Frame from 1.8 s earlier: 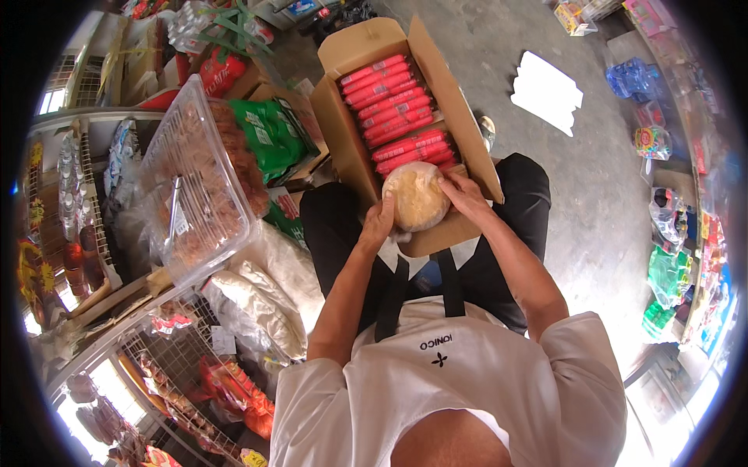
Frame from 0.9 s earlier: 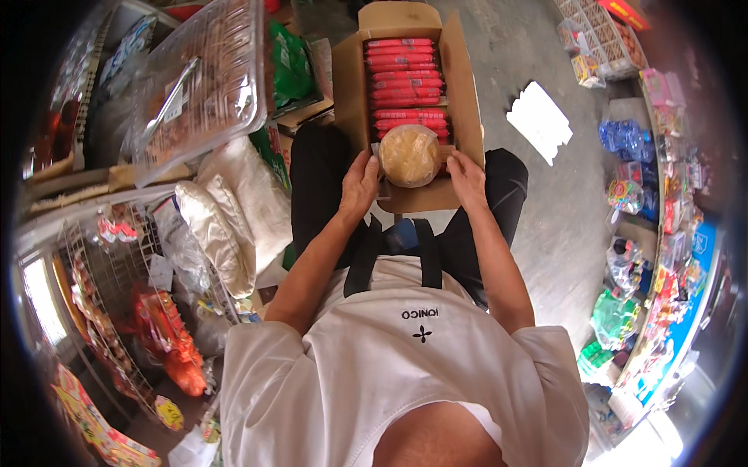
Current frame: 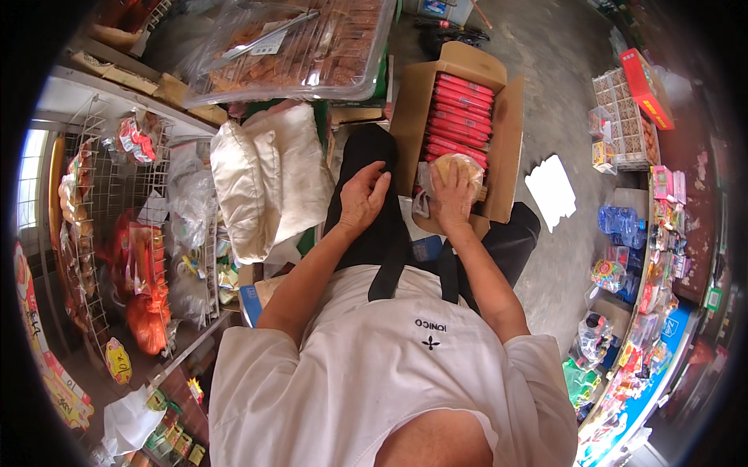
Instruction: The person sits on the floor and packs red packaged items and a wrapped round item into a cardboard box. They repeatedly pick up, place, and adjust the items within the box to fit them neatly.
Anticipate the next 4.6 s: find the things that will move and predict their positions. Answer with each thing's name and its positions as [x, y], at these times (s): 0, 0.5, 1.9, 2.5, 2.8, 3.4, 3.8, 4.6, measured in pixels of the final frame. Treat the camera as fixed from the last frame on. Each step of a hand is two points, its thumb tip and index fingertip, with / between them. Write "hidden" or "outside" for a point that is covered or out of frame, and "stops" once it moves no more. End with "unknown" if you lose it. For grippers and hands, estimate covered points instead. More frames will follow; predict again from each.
left hand: [386, 175]/[382, 165] [393, 177]/[385, 166] [398, 180]/[392, 169] [443, 191]/[460, 173] [448, 183]/[461, 176] [444, 185]/[448, 176] [439, 179]/[440, 168] [442, 178]/[452, 161]
right hand: [435, 200]/[437, 162] [476, 183]/[491, 150] [476, 187]/[477, 182] [470, 189]/[471, 183] [484, 181]/[489, 175] [471, 178]/[464, 186] [484, 156]/[476, 155] [493, 153]/[494, 138]

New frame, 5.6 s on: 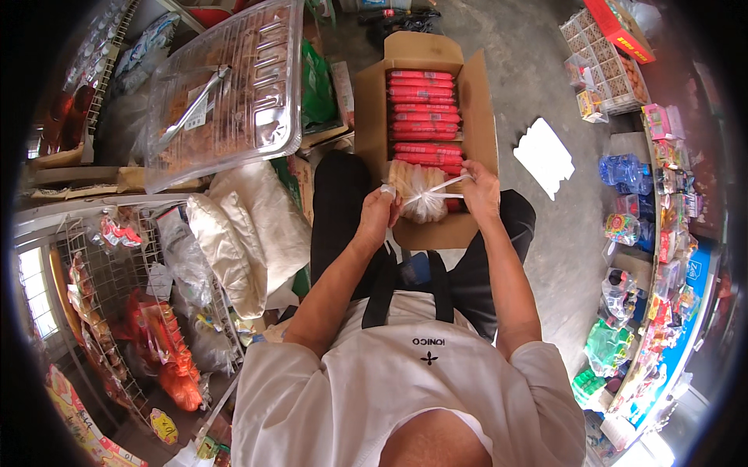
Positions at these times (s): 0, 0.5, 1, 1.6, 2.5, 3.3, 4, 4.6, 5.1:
round flatbreads in clear plastic bag: [418, 191] [410, 198] [412, 191] [409, 190] [437, 181] [439, 179] [404, 180] [440, 175] [417, 180]
left hand: [390, 188]/[395, 202] [371, 188]/[375, 205] [382, 181]/[387, 199] [425, 208]/[418, 226] [414, 172]/[418, 168] [430, 181]/[435, 183] [398, 188]/[398, 192] [428, 188]/[427, 178] [418, 174]/[421, 183]
right hand: [463, 172]/[463, 164] [461, 176]/[462, 170] [470, 156]/[461, 158] [456, 137]/[444, 138] [412, 195]/[412, 191] [441, 197]/[442, 191] [422, 198]/[422, 195] [412, 166]/[407, 163] [431, 181]/[427, 164]

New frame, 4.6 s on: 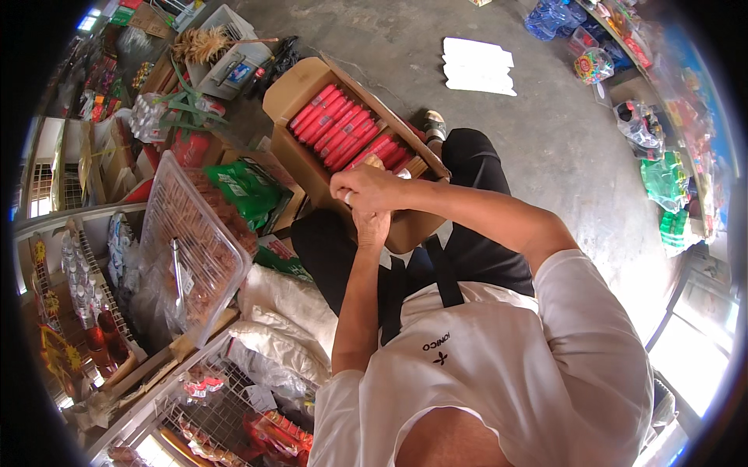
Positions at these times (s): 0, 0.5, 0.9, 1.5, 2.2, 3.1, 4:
round flatbreads in clear plastic bag: [380, 177] [367, 196] [366, 191] [362, 183] [376, 188] [377, 190] [393, 192]
left hand: [383, 192]/[377, 184] [365, 190]/[374, 194] [373, 195]/[379, 193] [373, 199]/[374, 188] [378, 196]/[373, 190] [361, 209]/[360, 209] [379, 189]/[379, 175]
right hand: [345, 197]/[341, 196] [373, 191]/[361, 179] [396, 201]/[400, 201] [380, 182]/[367, 176] [389, 193]/[381, 191] [392, 183]/[392, 181] [393, 137]/[391, 133]

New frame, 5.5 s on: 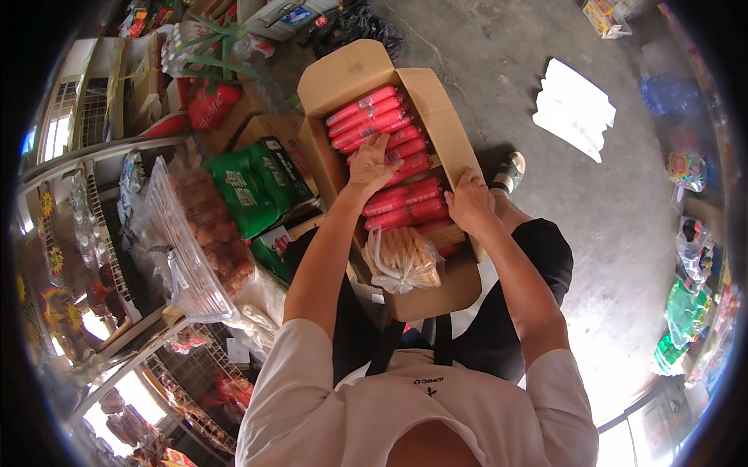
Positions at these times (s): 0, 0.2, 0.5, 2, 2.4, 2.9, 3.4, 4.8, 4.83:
left hand: [401, 164]/[386, 135] [403, 173]/[390, 136] [399, 174]/[394, 144] [375, 137]/[368, 95] [405, 186]/[397, 141] [405, 181]/[398, 138] [397, 175]/[389, 138] [388, 132]/[366, 104] [388, 132]/[366, 102]
right hand: [448, 192]/[473, 172] [449, 192]/[472, 173] [450, 189]/[470, 175] [455, 193]/[471, 170] [453, 195]/[469, 171] [454, 193]/[470, 169] [452, 194]/[469, 170] [423, 193]/[422, 177] [423, 193]/[422, 178]

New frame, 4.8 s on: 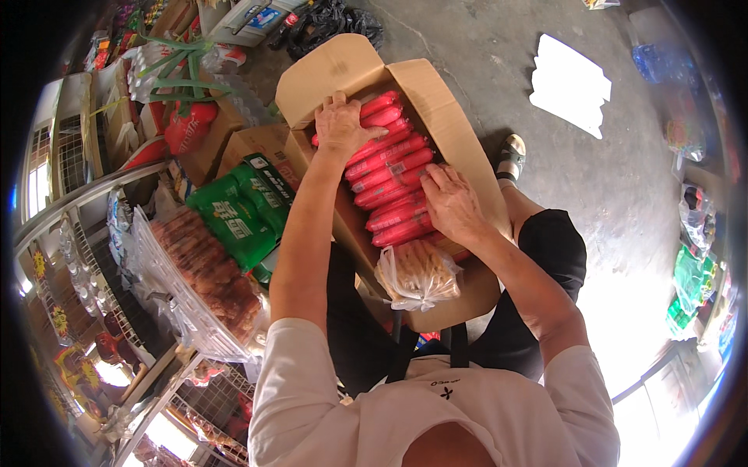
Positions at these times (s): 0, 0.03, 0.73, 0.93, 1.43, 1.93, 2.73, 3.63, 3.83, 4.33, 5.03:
bundle of red sausages: [366, 120] [365, 121] [356, 119] [326, 117] [347, 170] [351, 197] [385, 188] [392, 175] [396, 172] stops
bundle of red sausages: [389, 169] [389, 169] [389, 169] [389, 169] [403, 159] [362, 127] stops
bundle of red sausages: [400, 219] [400, 219] [400, 219] [400, 219] [400, 219] [400, 219] [413, 222] [405, 219] [405, 218] [401, 211] [395, 196]
left hand: [382, 133]/[354, 105] [382, 134]/[354, 103] [371, 138]/[337, 99] [350, 143]/[302, 103] [372, 186]/[320, 150] [390, 201]/[350, 155] [408, 194]/[383, 151] [395, 193]/[383, 145] [385, 195]/[364, 154] [392, 238]/[374, 193] [380, 217]/[363, 193]
right hand: [430, 199]/[427, 181] [429, 199]/[427, 182] [411, 205]/[417, 197] [409, 210]/[410, 186] [395, 207]/[394, 189] [376, 195]/[370, 182] [427, 211]/[426, 196] [429, 211]/[425, 199] [430, 206]/[426, 197] [430, 211]/[416, 189] [433, 187]/[430, 177]

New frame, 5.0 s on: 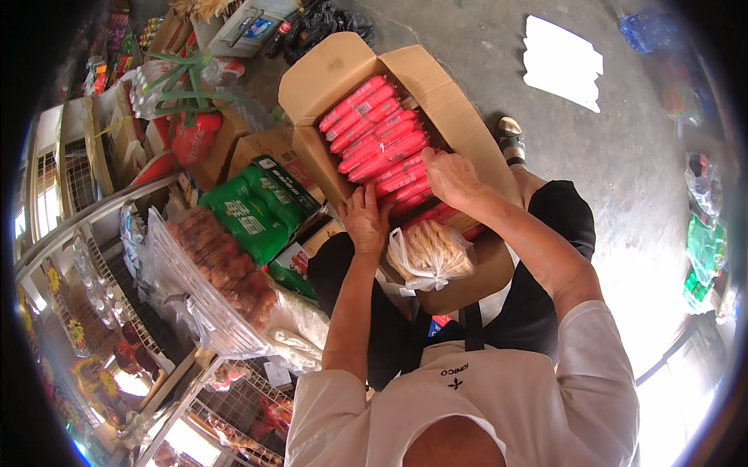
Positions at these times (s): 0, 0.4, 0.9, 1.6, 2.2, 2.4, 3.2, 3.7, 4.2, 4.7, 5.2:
bundle of red sausages: [361, 113] [361, 113] [365, 106] [372, 115] [376, 120] [376, 121] [360, 115] [354, 145] [346, 138] [363, 107] [360, 106]
bundle of red sausages: [402, 182] [403, 182] [403, 184] [411, 193] [413, 197] [414, 197] [413, 191] [417, 193] [414, 195] [409, 193] [407, 190]
left hand: [389, 204]/[370, 182] [388, 205]/[371, 183] [367, 124]/[353, 87] [373, 132]/[353, 102] [379, 139]/[356, 108] [376, 148]/[357, 113] [360, 147]/[330, 117] [318, 153]/[338, 135] [319, 142]/[328, 127] [361, 131]/[341, 102] [356, 127]/[342, 103]
right hand: [438, 169]/[434, 160] [432, 173]/[432, 160] [440, 189]/[433, 177] [445, 217]/[444, 214] [446, 218]/[444, 216] [446, 218]/[445, 216] [439, 213]/[444, 213] [422, 187]/[427, 185] [425, 189]/[428, 185] stops

